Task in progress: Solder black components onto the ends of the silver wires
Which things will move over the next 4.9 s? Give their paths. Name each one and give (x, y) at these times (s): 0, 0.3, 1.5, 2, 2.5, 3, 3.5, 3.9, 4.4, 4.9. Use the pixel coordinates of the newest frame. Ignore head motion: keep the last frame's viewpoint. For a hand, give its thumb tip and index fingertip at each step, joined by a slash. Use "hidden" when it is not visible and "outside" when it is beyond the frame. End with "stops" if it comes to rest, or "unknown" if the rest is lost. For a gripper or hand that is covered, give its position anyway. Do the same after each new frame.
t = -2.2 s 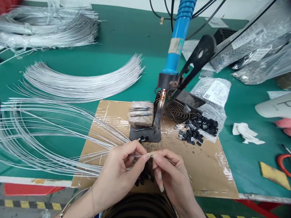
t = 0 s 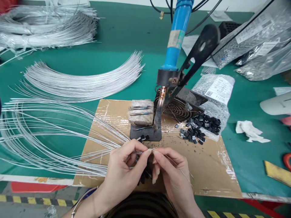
pair of silver wires: (75, 132) (75, 133) (75, 133) (75, 133) (76, 132) (79, 135) (77, 136) (79, 132) (81, 130) (81, 130)
small black component: hidden hidden hidden hidden hidden (191, 137) (193, 142) (169, 150) (155, 152) (154, 152)
thin solder wire: (181, 168) (182, 167) (182, 168) (182, 168) (186, 166) (219, 176) (227, 176) (198, 166) (185, 167) (184, 168)
left hand: (147, 151)/(146, 160) (148, 152)/(147, 161) (148, 153)/(148, 162) (147, 154)/(147, 162) (148, 152)/(148, 160) (147, 150)/(148, 153) (145, 149)/(146, 155) (146, 148)/(146, 155) (151, 151)/(152, 158) (151, 151)/(152, 157)
right hand: (156, 152)/(153, 156) (157, 154)/(156, 160) (157, 153)/(155, 159) (158, 154)/(155, 159) (157, 154)/(152, 156) (191, 139)/(192, 136) (192, 146)/(194, 142) (171, 150)/(170, 146) (158, 151)/(156, 148) (157, 151)/(156, 149)

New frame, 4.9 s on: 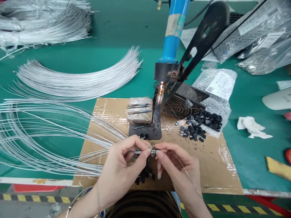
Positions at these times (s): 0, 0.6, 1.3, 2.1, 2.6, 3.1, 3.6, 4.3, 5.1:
small black component: (154, 152) (154, 141) (154, 133) stops
thin solder wire: (184, 168) (181, 160) (178, 161) (179, 161) (179, 161) (177, 165) stops
left hand: (151, 150)/(151, 157) (149, 141)/(150, 147) (148, 133)/(149, 137) (149, 131)/(151, 136) (148, 132)/(150, 136) stops
right hand: (157, 150)/(155, 148) (177, 146)/(172, 145) (163, 143)/(166, 151) (165, 141)/(168, 150) (165, 141)/(167, 151) (161, 145)/(164, 151) (162, 145)/(163, 151) (161, 145)/(163, 150) (161, 145)/(162, 148)

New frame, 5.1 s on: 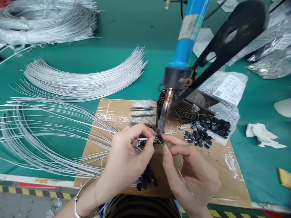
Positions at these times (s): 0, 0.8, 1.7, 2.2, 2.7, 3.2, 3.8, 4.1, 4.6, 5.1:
right hand: (165, 151)/(167, 156) (165, 152)/(167, 157) (165, 149)/(165, 153) (164, 148)/(165, 152) (165, 148)/(165, 152) (165, 148)/(164, 150) (163, 151)/(164, 153) (163, 149)/(164, 151) stops

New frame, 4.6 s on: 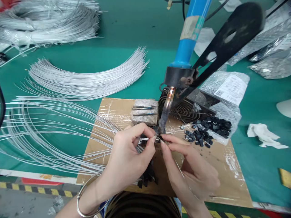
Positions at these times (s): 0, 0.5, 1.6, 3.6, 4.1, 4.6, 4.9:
pair of silver wires: (77, 135) (77, 136) (68, 117) hidden hidden hidden hidden
pair of silver wires: hidden hidden hidden (59, 129) (72, 139) (75, 142) (75, 133)
small black component: (159, 139) (159, 139) (150, 142) hidden hidden hidden hidden
thin solder wire: (183, 174) (182, 174) (231, 159) hidden (190, 181) (190, 180) (185, 180)
left hand: (151, 138)/(154, 144) (151, 137)/(154, 143) (125, 143)/(130, 141) (103, 143)/(98, 148) (121, 150)/(119, 156) (126, 154)/(122, 163) (153, 163)/(156, 165)
right hand: (165, 146)/(165, 148) (164, 145)/(164, 147) (231, 157)/(210, 152) unknown

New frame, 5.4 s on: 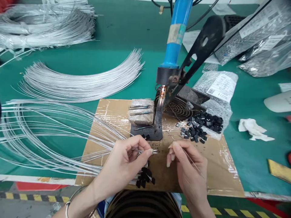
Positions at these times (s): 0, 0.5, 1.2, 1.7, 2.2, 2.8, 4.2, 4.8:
thin solder wire: (190, 159) (182, 169) (181, 164) (181, 163) (182, 164) (182, 167) (183, 166) (204, 166)
left hand: (152, 149)/(149, 158) (151, 147)/(149, 155) (150, 150)/(148, 156) (150, 148)/(148, 157) (149, 148)/(149, 157) (150, 146)/(149, 153) (149, 149)/(149, 156) (149, 146)/(149, 150)
right hand: (175, 145)/(170, 150) (158, 151)/(153, 149) (158, 151)/(155, 155) (159, 150)/(154, 154) (158, 149)/(155, 155) (160, 149)/(154, 148) (159, 150)/(156, 153) (178, 143)/(176, 140)

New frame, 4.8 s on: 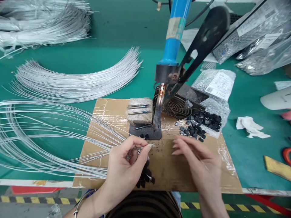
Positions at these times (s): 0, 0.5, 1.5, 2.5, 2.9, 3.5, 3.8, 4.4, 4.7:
small black component: (182, 129) (183, 130) (166, 146) (156, 150) (155, 149) (155, 140) (154, 136) (155, 134) (155, 133)
thin solder wire: (204, 165) (215, 174) (189, 172) (185, 166) (184, 167) (178, 163) (178, 164) (180, 162) (181, 162)
left hand: (147, 146)/(148, 150) (147, 146)/(150, 151) (145, 145)/(146, 150) (152, 150)/(153, 156) (152, 148)/(154, 154) (149, 140)/(151, 146) (149, 137)/(150, 142) (150, 135)/(150, 140) (149, 133)/(151, 138)
right hand: (177, 142)/(175, 139) (188, 137)/(187, 135) (168, 147)/(168, 146) (158, 147)/(156, 149) (161, 147)/(156, 146) (174, 148)/(171, 149) (171, 147)/(169, 163) (165, 143)/(167, 152) (162, 140)/(167, 150)

